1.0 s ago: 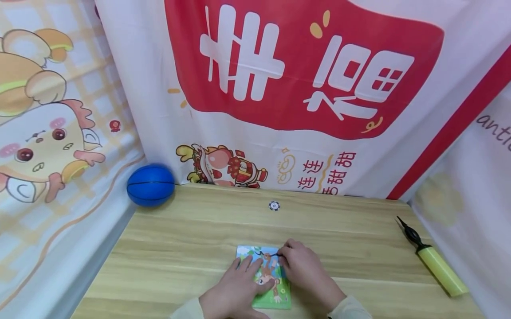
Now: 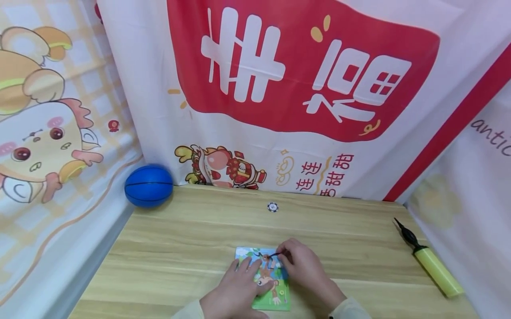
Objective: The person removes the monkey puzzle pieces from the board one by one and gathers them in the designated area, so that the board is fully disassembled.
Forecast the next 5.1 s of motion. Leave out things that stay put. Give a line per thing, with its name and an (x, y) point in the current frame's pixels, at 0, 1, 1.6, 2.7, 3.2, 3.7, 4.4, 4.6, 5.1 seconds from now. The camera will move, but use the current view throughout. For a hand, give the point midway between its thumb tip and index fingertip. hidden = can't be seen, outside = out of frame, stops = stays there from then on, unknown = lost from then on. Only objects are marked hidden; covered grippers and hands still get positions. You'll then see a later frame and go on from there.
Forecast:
blue corner puzzle piece with branch: (276, 260) (344, 258) stops
blue puzzle piece with monkey tail: (261, 254) (261, 254) (261, 254) (260, 255) (268, 255) (267, 256) (312, 253) stops
left hand: (270, 300) (268, 301) (268, 297) (260, 295) stops
right hand: (274, 254) (343, 249) (279, 254) (259, 253) (271, 250) (267, 253) (313, 248) stops

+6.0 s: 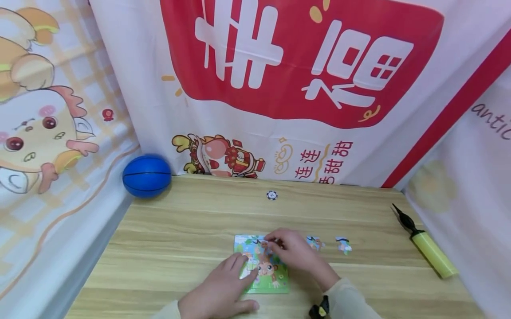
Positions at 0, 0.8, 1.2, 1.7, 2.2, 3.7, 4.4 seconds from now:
monkey puzzle board: (260, 263) (260, 263) (260, 263) (247, 259) stops
blue corner puzzle piece with leaves: (244, 245) (242, 245) (242, 244) (279, 239) (285, 244) (283, 244) hidden
blue-green puzzle piece with monkey eye: (275, 261) (275, 261) (275, 261) (275, 261) (275, 261) (275, 261) (258, 255)
left hand: (256, 286) (253, 291) (255, 291) (242, 284) (240, 284) (241, 280) (253, 287)
right hand: (263, 242) (240, 240) (242, 241) (278, 232) (283, 234) (274, 239) (258, 253)

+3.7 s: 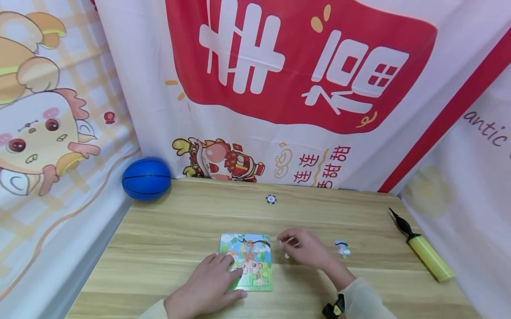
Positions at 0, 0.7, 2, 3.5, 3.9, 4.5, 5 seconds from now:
blue-green puzzle piece with monkey eye: (261, 258) (263, 256) (353, 271) (346, 268) stops
orange monkey body puzzle piece: (247, 260) (247, 260) (247, 260) (247, 260) (249, 259) (250, 261) (294, 260)
left hand: (242, 283) (254, 290) (256, 289) (244, 288) stops
right hand: (275, 242) (259, 256) (351, 266) (263, 249) (241, 249) (242, 248) (287, 250)

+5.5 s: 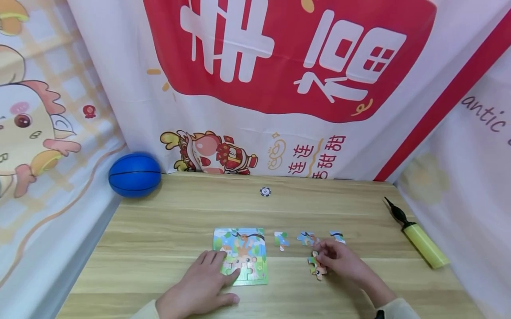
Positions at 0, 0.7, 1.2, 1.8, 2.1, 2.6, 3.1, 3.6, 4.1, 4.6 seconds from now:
green puzzle piece with small house: (227, 256) (227, 256) (227, 256) (222, 258) (220, 257) (272, 271) (284, 265) hidden hidden hidden
left hand: (237, 284) (237, 285) (234, 288) (232, 296) (231, 297) (231, 295) (232, 296) (235, 250) stops
right hand: (310, 253) (309, 249) (289, 245) (222, 250) (221, 251) (269, 261) (282, 258) (256, 261) (249, 263) (249, 263)

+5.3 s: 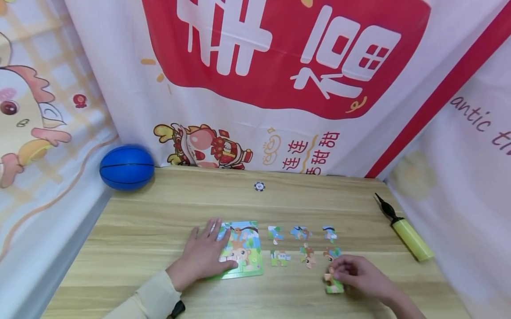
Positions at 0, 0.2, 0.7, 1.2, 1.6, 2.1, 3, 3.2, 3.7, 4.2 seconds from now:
green corner puzzle piece with monkey arm: (333, 283) (341, 283) (344, 280) stops
green puzzle piece with monkey cheek: (236, 269) (236, 269) (236, 269) (236, 269) (233, 270) (240, 272) (312, 281) stops
right hand: (325, 270) (336, 273) (338, 266) (268, 254) (233, 263) (243, 263) (312, 272) (315, 264) (221, 257) (211, 260)

